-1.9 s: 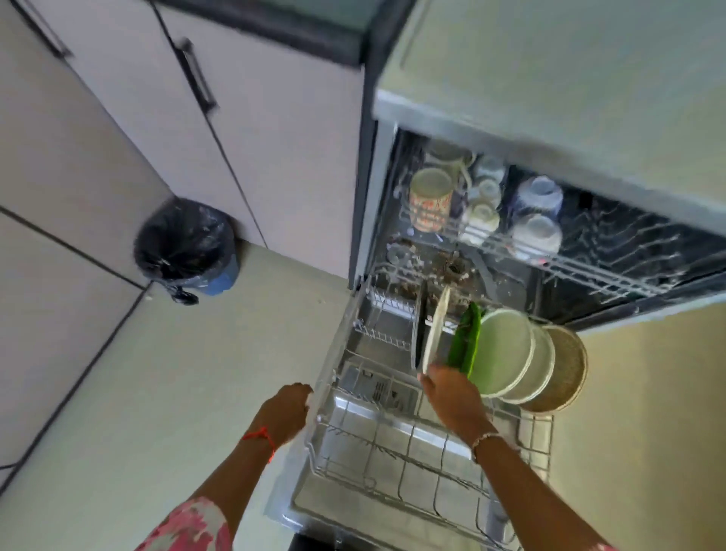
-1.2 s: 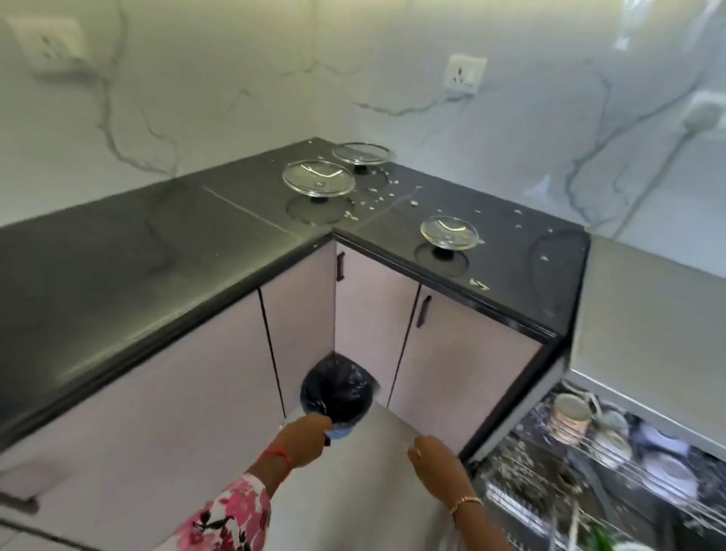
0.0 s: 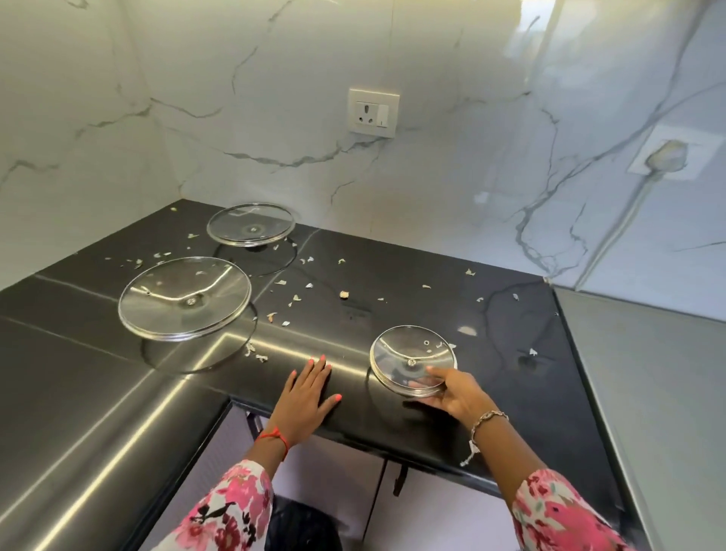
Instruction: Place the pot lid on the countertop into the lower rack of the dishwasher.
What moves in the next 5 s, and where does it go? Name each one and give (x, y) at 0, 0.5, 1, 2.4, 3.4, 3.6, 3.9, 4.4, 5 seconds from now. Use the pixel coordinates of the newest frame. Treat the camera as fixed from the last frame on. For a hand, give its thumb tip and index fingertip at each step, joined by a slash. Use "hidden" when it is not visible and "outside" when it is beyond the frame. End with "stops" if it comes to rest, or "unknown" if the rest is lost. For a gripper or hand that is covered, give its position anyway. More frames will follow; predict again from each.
small glass pot lid: (412, 360) (409, 370) outside hidden outside outside outside outside outside
left hand: (344, 394)/(330, 360) (338, 400)/(326, 371) outside unknown
right hand: (424, 374)/(425, 373) (421, 384)/(424, 380) outside/(441, 542) unknown

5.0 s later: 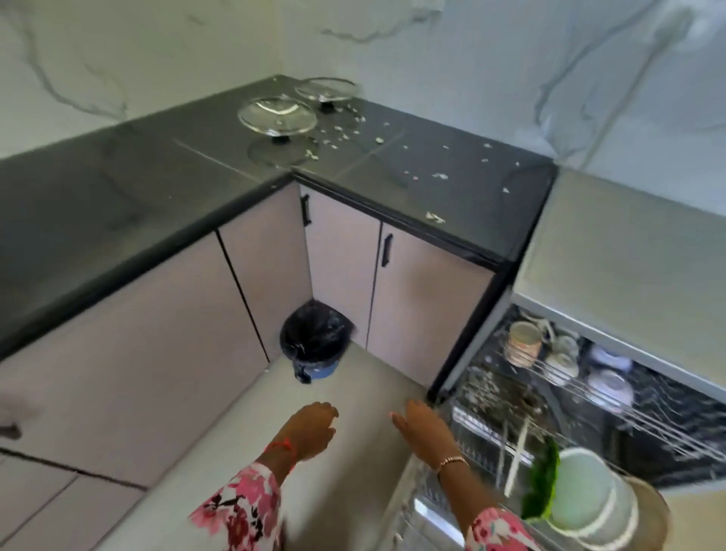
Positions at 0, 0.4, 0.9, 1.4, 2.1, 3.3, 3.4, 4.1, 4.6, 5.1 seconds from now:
large glass pot lid: (278, 117) (278, 117) (278, 117) (275, 114) (282, 131) outside outside outside outside outside
left hand: (334, 421)/(337, 406) (248, 290)/(249, 288) (238, 179)/(238, 172) (249, 156)/(243, 150) (250, 162)/(241, 159) outside outside outside outside outside
right hand: (387, 405)/(406, 410) (302, 294)/(327, 305) (298, 150)/(308, 162) (301, 126)/(307, 142) (301, 155)/(301, 150) outside outside outside outside outside

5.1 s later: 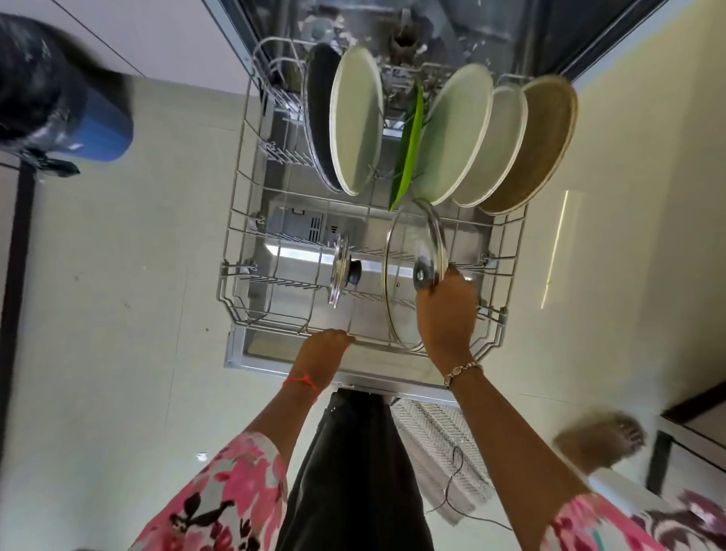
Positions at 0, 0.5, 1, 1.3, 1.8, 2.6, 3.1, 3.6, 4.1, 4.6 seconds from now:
large glass pot lid: (416, 274) (411, 275) (385, 274) stops
left hand: (336, 357)/(352, 349) (341, 339)/(354, 332) (338, 340)/(354, 333) (310, 373)/(314, 351) outside/(18, 388) unknown
right hand: (433, 271)/(434, 277) (429, 261)/(435, 267) (381, 273)/(398, 267) (391, 281)/(418, 265) (193, 508)/(178, 486) unknown

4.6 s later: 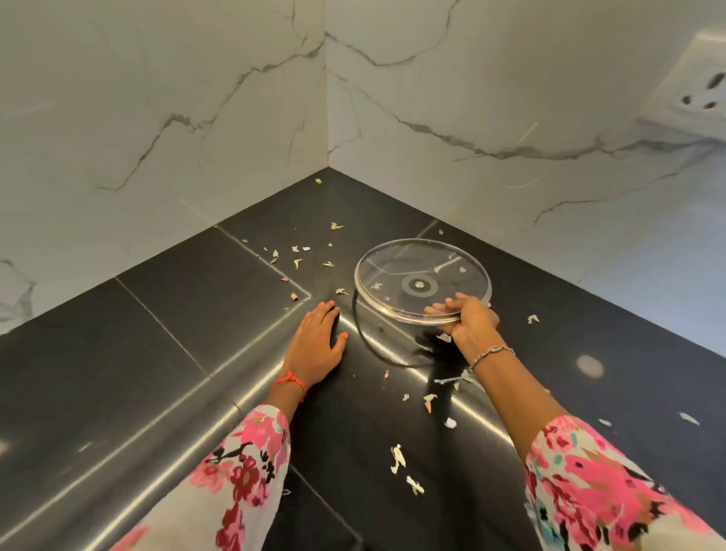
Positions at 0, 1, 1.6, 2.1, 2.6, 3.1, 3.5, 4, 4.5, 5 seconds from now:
medium glass pot lid: (423, 282) outside hidden hidden hidden hidden hidden outside outside outside
left hand: (346, 332)/(336, 307) outside unknown
right hand: (447, 312)/(451, 298) outside unknown

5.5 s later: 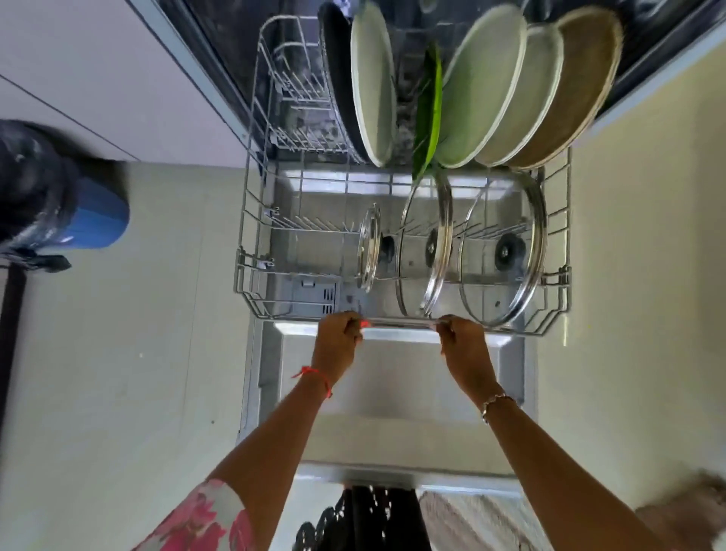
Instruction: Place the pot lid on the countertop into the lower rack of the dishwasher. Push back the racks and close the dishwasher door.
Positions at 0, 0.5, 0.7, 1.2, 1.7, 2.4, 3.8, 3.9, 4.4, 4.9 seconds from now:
lower wire dishwasher rack: (406, 182) (412, 73) (413, 66) (412, 72) (416, 57) (416, 57) (416, 57) (416, 57) hidden hidden
steel dishwasher door: (391, 341) (391, 341) (391, 341) (391, 341) (391, 341) (391, 341) (485, 240) (498, 145) outside outside
left hand: (349, 325)/(366, 327) (362, 182)/(370, 184) (364, 149)/(365, 157) (373, 127)/(376, 133) (340, 307)/(339, 305) (347, 489)/(349, 486) (174, 430)/(169, 438) (97, 205)/(138, 200) unknown
right hand: (439, 322)/(428, 330) (441, 173)/(445, 184) (443, 145)/(440, 158) (442, 121)/(441, 132) (420, 306)/(416, 308) (408, 497)/(409, 498) unknown

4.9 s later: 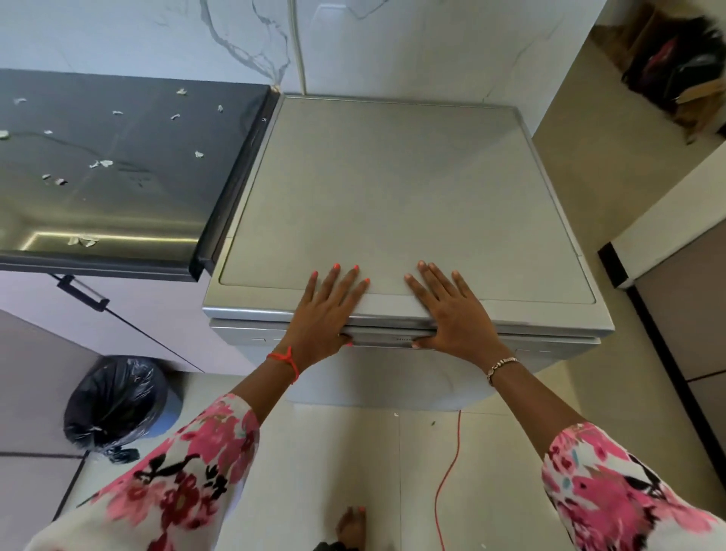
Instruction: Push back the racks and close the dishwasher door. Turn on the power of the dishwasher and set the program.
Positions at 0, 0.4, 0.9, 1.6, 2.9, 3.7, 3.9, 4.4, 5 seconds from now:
left hand: (345, 356)/(359, 283) (347, 347)/(362, 285) (359, 287)/(351, 275) (286, 134)/(288, 132) (303, 101)/(305, 104) (254, 257)/(260, 248) (229, 310)/(233, 282) (242, 352)/(229, 324) (258, 336)/(231, 326)
right hand: (412, 350)/(412, 276) (416, 349)/(411, 280) (393, 296)/(414, 279) (342, 36)/(343, 47) outside (342, 219)/(347, 233) (325, 312)/(327, 327) (281, 380)/(285, 348) (271, 348)/(269, 327)

